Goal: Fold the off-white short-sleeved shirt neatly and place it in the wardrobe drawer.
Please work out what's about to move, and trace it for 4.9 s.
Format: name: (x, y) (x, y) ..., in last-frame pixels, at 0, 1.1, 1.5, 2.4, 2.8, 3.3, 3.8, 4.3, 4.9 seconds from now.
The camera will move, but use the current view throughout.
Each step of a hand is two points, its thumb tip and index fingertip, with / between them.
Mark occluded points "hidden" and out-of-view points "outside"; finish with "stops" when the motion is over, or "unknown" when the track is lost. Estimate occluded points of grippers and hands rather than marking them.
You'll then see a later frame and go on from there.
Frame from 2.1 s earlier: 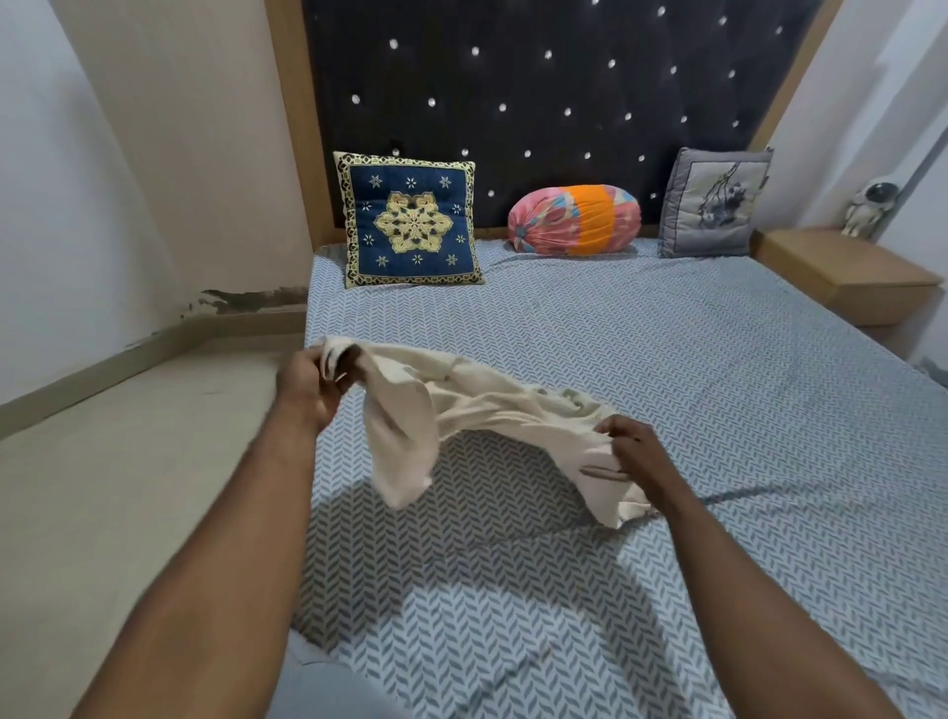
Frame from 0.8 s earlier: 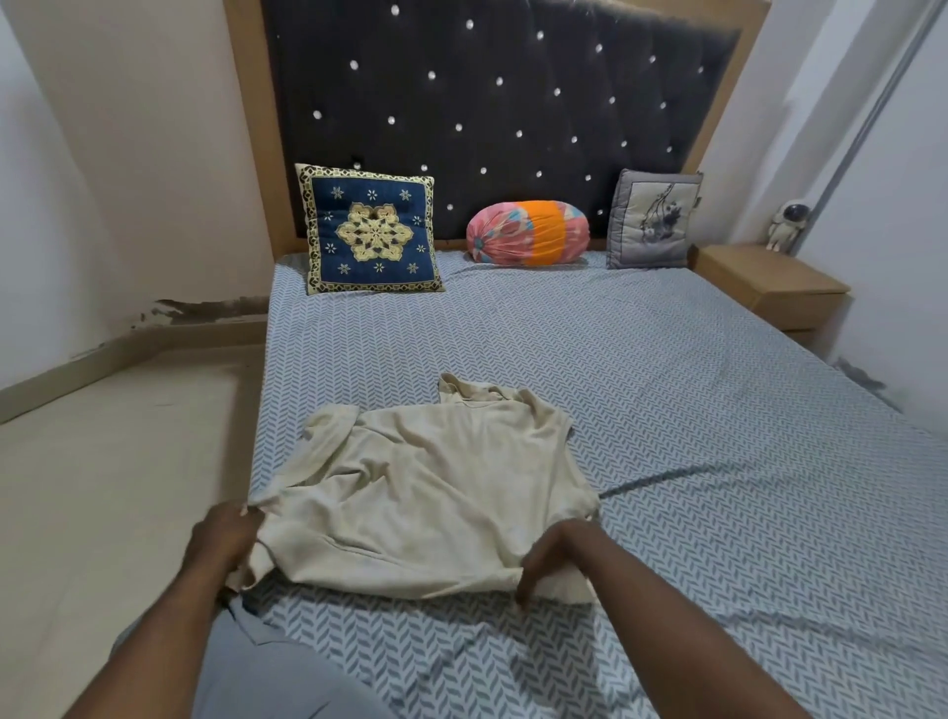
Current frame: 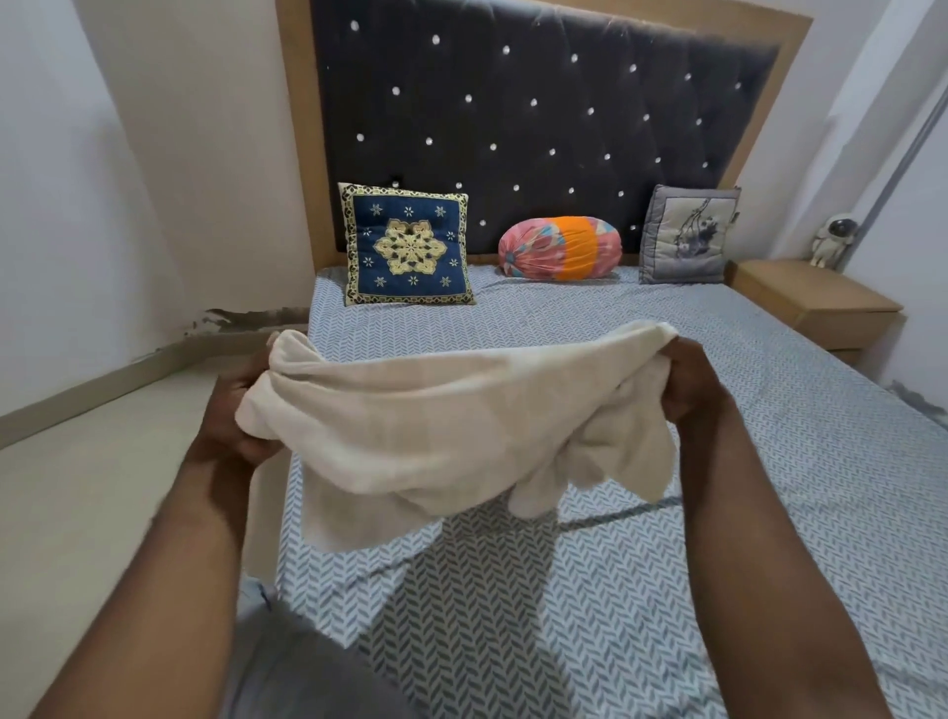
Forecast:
off-white short-sleeved shirt: (467, 422) (442, 431) (460, 442) (475, 431) (477, 436) (475, 432) (487, 451) stops
left hand: (283, 363)/(323, 357) (349, 484)/(344, 483) (317, 482)/(320, 478) (329, 509)/(321, 495) (346, 493)/(334, 494) (331, 483)/(323, 485) (375, 481)/(380, 483) (377, 477)/(379, 477) (318, 442)/(322, 456)
right hand: (658, 349)/(609, 351) (566, 421)/(561, 427) (624, 451)/(658, 453) (400, 499)/(403, 506) (435, 523)/(434, 527) (462, 465)/(461, 466) (382, 507)/(387, 490) (400, 482)/(387, 470) (389, 508)/(406, 469)

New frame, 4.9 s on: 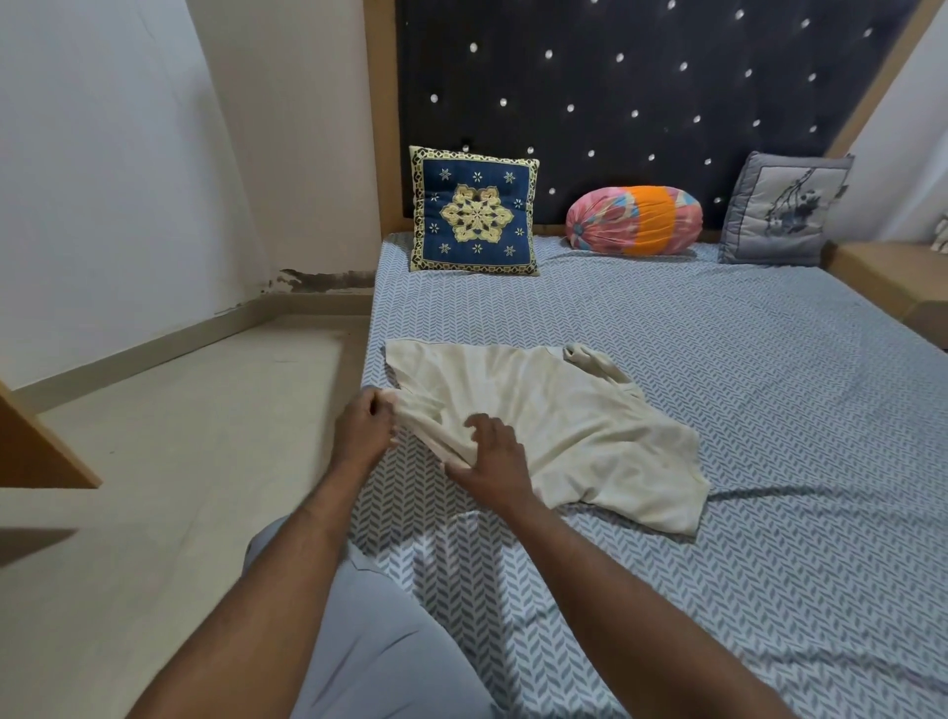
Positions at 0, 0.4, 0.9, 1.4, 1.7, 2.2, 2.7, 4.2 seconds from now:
off-white short-sleeved shirt: (548, 427) (523, 421) (500, 413) (508, 414) (503, 414) (498, 410) (497, 437) (510, 417)
left hand: (386, 397)/(389, 411) (282, 399)/(301, 411) (317, 427)/(329, 434) (356, 450)/(363, 456) (344, 448)/(348, 456) (328, 441)/(335, 450) (324, 452)/(321, 457) (360, 399)/(368, 404)
right hand: (450, 467)/(467, 432) (576, 496)/(578, 489) (624, 433)/(632, 426) (619, 498)/(623, 500) (655, 441)/(670, 435) (619, 444)/(609, 457) (634, 456)/(634, 448) (612, 435)/(615, 446)

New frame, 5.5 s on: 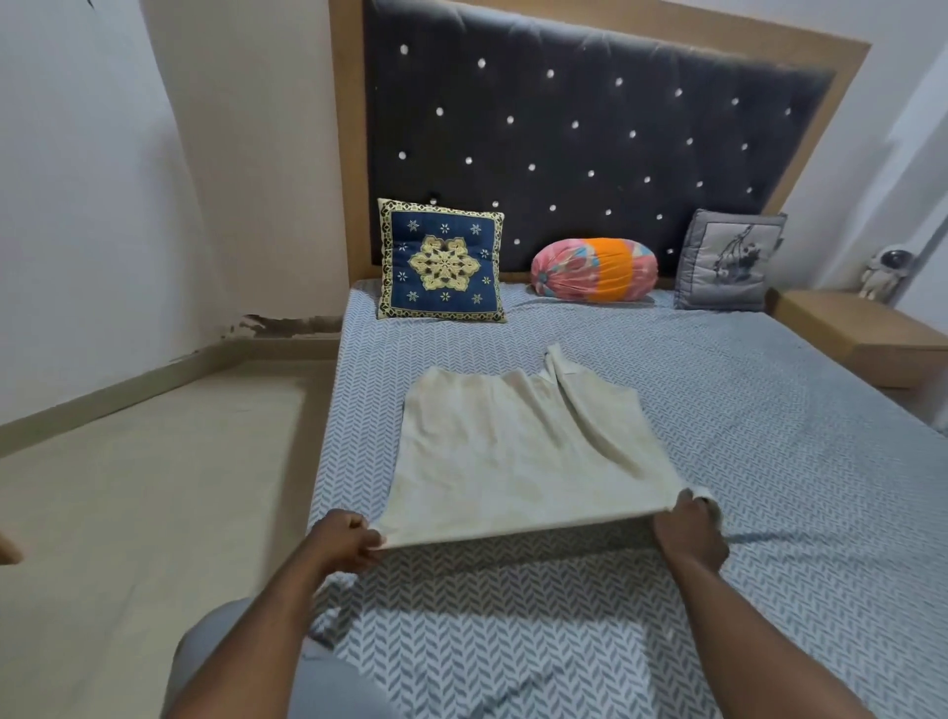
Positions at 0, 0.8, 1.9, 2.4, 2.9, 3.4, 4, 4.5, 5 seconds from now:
off-white short-sleeved shirt: (526, 457) (557, 560) (515, 512) (485, 512) (532, 495) (543, 536) (537, 537) (530, 533) (518, 530)
left hand: (377, 545)/(368, 546) (398, 712)/outside (413, 480)/(397, 488) (366, 469)/(363, 469) (396, 565)/(373, 571) (380, 644)/(374, 656) (361, 641)/(334, 586) (477, 656)/(466, 565) (476, 660)/(459, 548)
right hand: (664, 514)/(686, 497) (731, 650)/(765, 644) (425, 430)/(425, 431) (385, 406)/(374, 401) (428, 509)/(417, 502) (409, 667)/(397, 650) (479, 627)/(483, 619) (705, 622)/(738, 621) (730, 572)/(728, 560)

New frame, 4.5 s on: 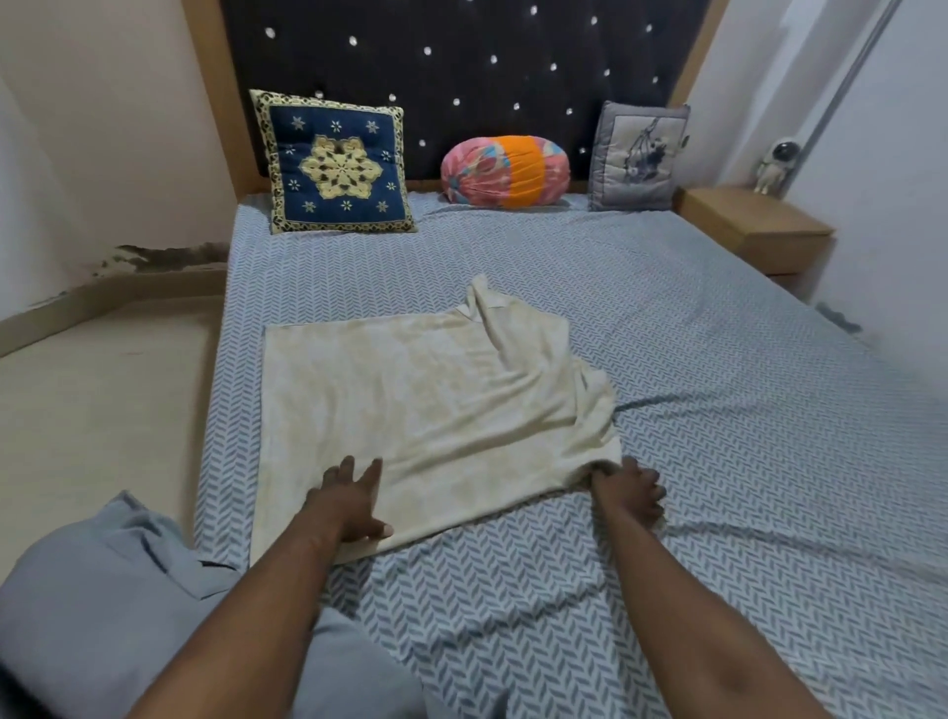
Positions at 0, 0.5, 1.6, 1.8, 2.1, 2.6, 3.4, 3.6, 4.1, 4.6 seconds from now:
left hand: (389, 529)/(375, 455) (389, 533)/(367, 441) (399, 503)/(354, 446) (409, 450)/(382, 418) (437, 427)/(425, 376) (446, 388)/(430, 338) (444, 390)/(426, 320) (444, 390)/(427, 319) (445, 393)/(424, 319) (457, 395)/(458, 366)
right hand: (597, 471)/(625, 467) (618, 427)/(616, 416) (657, 459)/(688, 462) (622, 417)/(638, 419) (650, 413)/(654, 422) (622, 377)/(627, 384) (563, 319)/(568, 318) (548, 299)/(566, 300) (553, 296)/(555, 287) (638, 381)/(649, 401)

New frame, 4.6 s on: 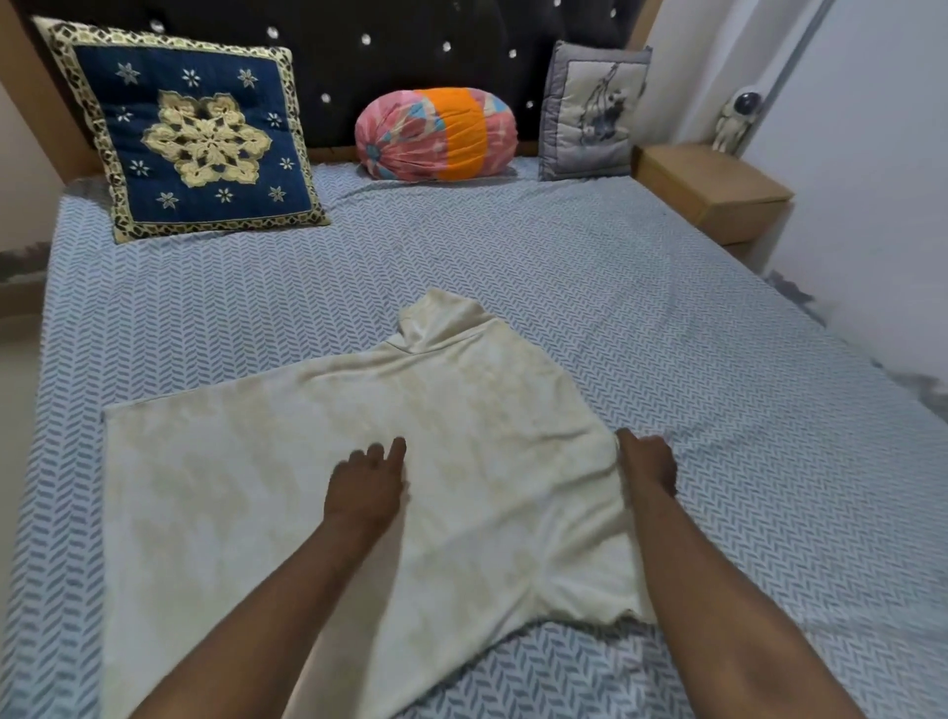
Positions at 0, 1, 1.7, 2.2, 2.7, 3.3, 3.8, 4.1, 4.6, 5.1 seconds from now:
off-white short-sleeved shirt: (378, 511) (387, 544) (387, 561) (389, 528) (376, 471) (376, 470) (367, 465) (366, 463) (361, 462) (374, 465)
left hand: (398, 487)/(396, 441) outside outside outside (130, 590)/(131, 582) (368, 580)/(354, 521) (361, 568)/(344, 506) (365, 567)/(340, 495) (365, 569)/(339, 488) (220, 573)/(178, 557)
right hand: (621, 433)/(633, 452) (655, 588)/(665, 576) (527, 635)/(528, 623) (511, 557)/(514, 552) (464, 458)/(463, 457) (507, 572)/(513, 529) (563, 345)/(565, 331) (593, 439)/(603, 431) (560, 437)/(574, 427) (468, 463)/(460, 462)

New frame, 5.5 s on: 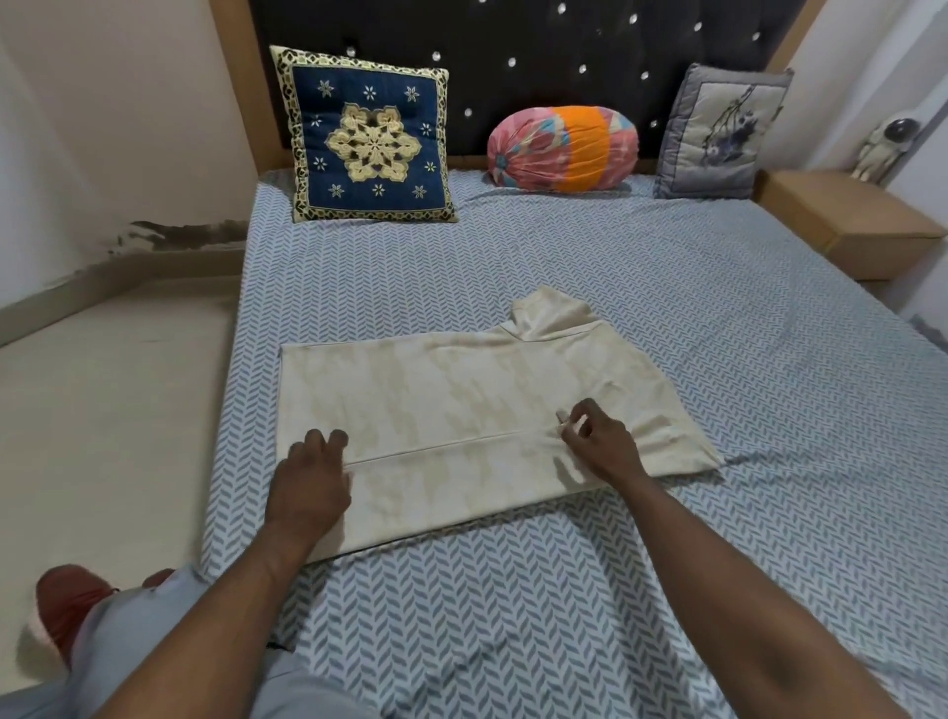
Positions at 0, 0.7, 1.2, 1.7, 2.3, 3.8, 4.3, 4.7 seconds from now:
off-white short-sleeved shirt: (481, 427) (480, 427) (474, 430) (450, 430) (490, 447) (478, 459) (471, 456) (477, 451)
left hand: (339, 503)/(336, 461) (388, 482)/(358, 463) (323, 378)/(321, 346) (294, 344)/(301, 329) (265, 480)/(276, 474) (462, 445)/(433, 395) (461, 462)/(433, 394) (462, 464)/(431, 389)
right hand: (562, 429)/(574, 425) (618, 420)/(622, 410) (511, 344)/(506, 324) (514, 330)/(510, 323) (552, 408)/(555, 400) (626, 397)/(666, 405) (659, 367)/(667, 363) (577, 379)/(594, 375)

